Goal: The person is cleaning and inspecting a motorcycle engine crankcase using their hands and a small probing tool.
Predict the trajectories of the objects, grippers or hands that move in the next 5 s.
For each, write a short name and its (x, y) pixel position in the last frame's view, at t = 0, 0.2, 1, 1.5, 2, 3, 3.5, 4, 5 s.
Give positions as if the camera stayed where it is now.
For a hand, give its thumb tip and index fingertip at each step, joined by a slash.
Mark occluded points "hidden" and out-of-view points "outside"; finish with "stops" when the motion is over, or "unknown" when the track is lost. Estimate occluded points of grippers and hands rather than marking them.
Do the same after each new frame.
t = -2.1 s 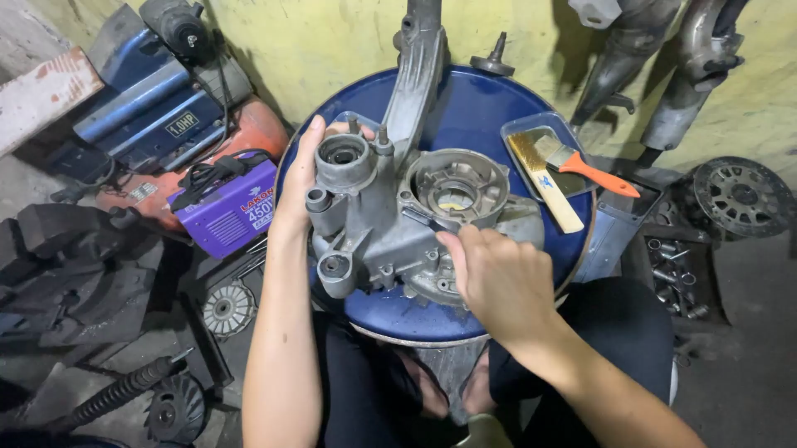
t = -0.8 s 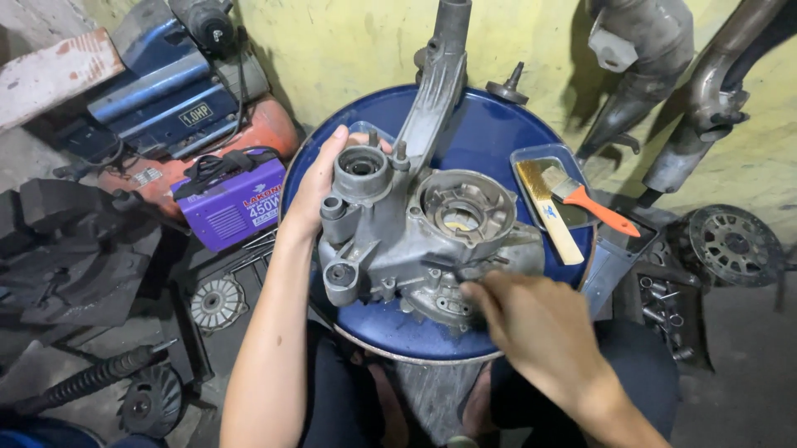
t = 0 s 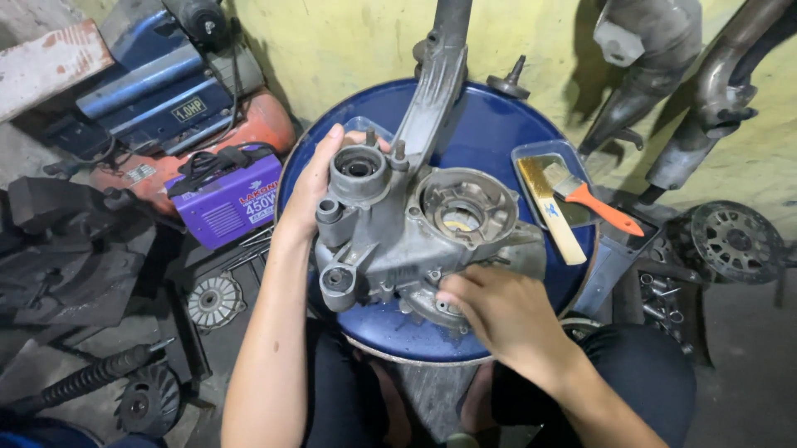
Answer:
small black cleaning brush: (435, 285) (462, 273) (438, 277) (455, 274) (428, 265) (397, 291) stops
right hand: (442, 298)/(449, 298) (474, 287)/(486, 286) (454, 290)/(465, 293) (475, 283)/(478, 286) (452, 283)/(461, 294) (418, 303)/(433, 322) (412, 309)/(427, 319) (421, 305)/(430, 315) (420, 306)/(424, 313)

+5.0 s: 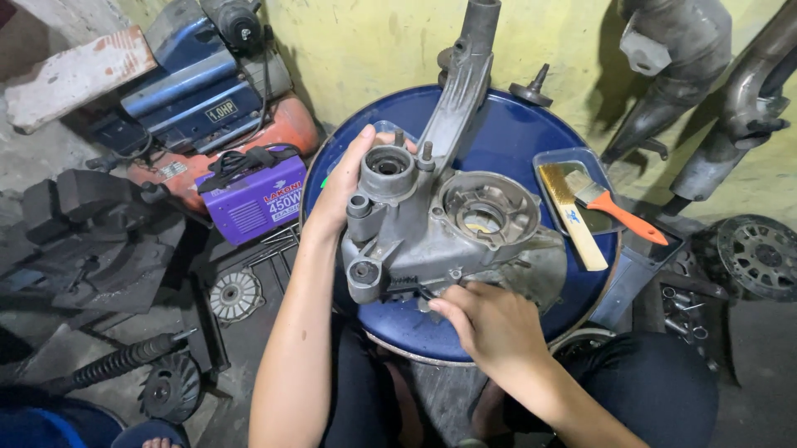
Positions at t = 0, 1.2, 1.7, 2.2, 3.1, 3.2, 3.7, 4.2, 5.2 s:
small black cleaning brush: (417, 287) (441, 290) (461, 284) (446, 291) (459, 285) (459, 274) (434, 282) (427, 287) (429, 292)
right hand: (441, 303)/(444, 311) (459, 301)/(467, 304) (473, 293)/(483, 290) (458, 304)/(482, 311) (463, 297)/(495, 301) (474, 285)/(501, 291) (467, 282)/(476, 292) (460, 271)/(476, 291) (456, 280)/(462, 286)

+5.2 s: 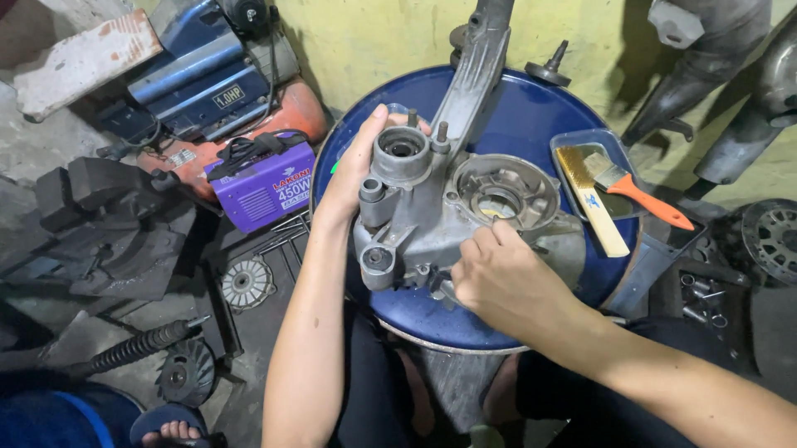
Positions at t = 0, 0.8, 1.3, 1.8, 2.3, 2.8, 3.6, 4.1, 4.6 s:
small black cleaning brush: (443, 279) (453, 269) (456, 269) (452, 271) (454, 269) (455, 268) (482, 254) (476, 259) (472, 267)
right hand: (472, 266)/(478, 272) (489, 267)/(490, 271) (504, 269)/(503, 275) (484, 280)/(482, 272) (466, 277)/(492, 282) (467, 276)/(495, 281) (494, 268)/(532, 266) (491, 265)/(523, 266) (497, 260)/(516, 267)

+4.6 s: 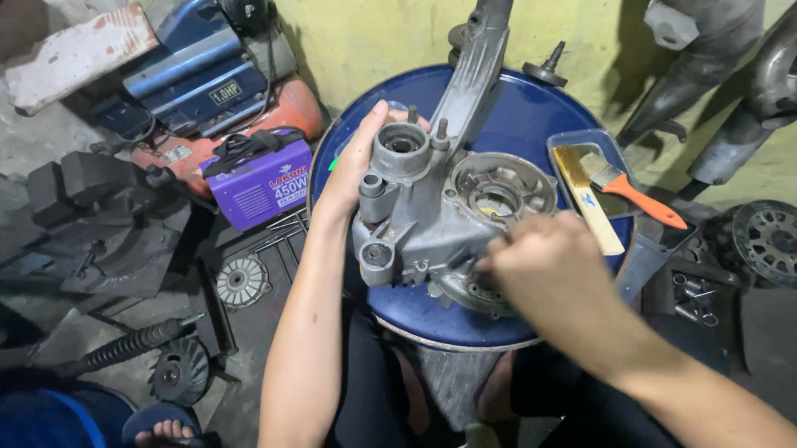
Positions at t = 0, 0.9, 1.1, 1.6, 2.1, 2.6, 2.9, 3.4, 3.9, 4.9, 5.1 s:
small black cleaning brush: (471, 264) (462, 261) (470, 262) (482, 255) (465, 261) (449, 272) (470, 259) (450, 269) (445, 277) stops
right hand: (497, 257)/(515, 264) (481, 276)/(506, 279) (485, 275)/(520, 283) (496, 266)/(539, 282) (482, 276)/(503, 278) (467, 285)/(486, 284) (487, 271)/(510, 275) (471, 287)/(488, 286) (456, 293)/(486, 302) (458, 292)/(486, 289) (458, 291)/(479, 287)

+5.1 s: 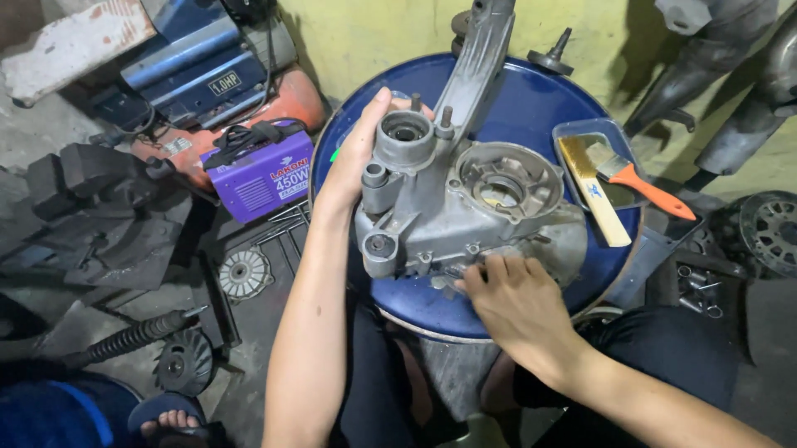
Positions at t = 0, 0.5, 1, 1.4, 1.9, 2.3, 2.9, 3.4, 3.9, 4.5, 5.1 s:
small black cleaning brush: (451, 273) (462, 259) (431, 265) (415, 274) (413, 276) (427, 267) (426, 247) (424, 262) (420, 260) (411, 273) (423, 265)
right hand: (462, 284)/(483, 281) (471, 280)/(515, 292) (451, 281)/(474, 281) (433, 284)/(456, 286) (418, 292)/(454, 291) (431, 286)/(469, 283) (448, 269)/(480, 272) (442, 277)/(474, 279) (432, 277)/(467, 280) (415, 285)/(442, 290) (440, 280)/(466, 285)

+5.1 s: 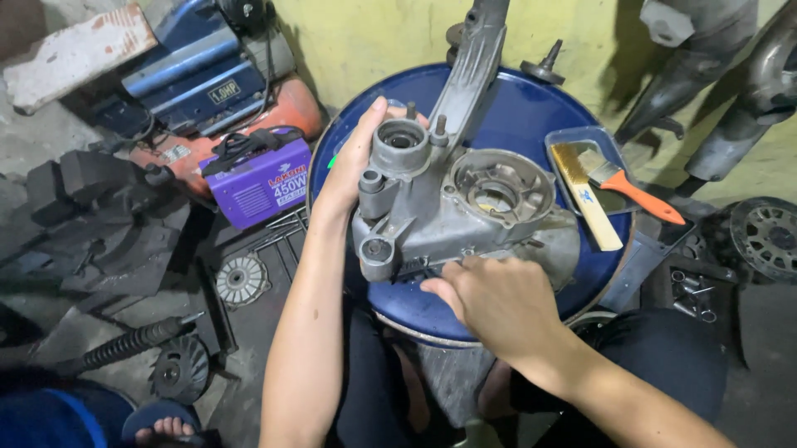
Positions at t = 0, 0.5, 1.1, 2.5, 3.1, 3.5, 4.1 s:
right hand: (435, 283)/(460, 289) (437, 275)/(472, 278) (434, 278)/(464, 280) (417, 291)/(443, 296) (433, 278)/(461, 279) stops

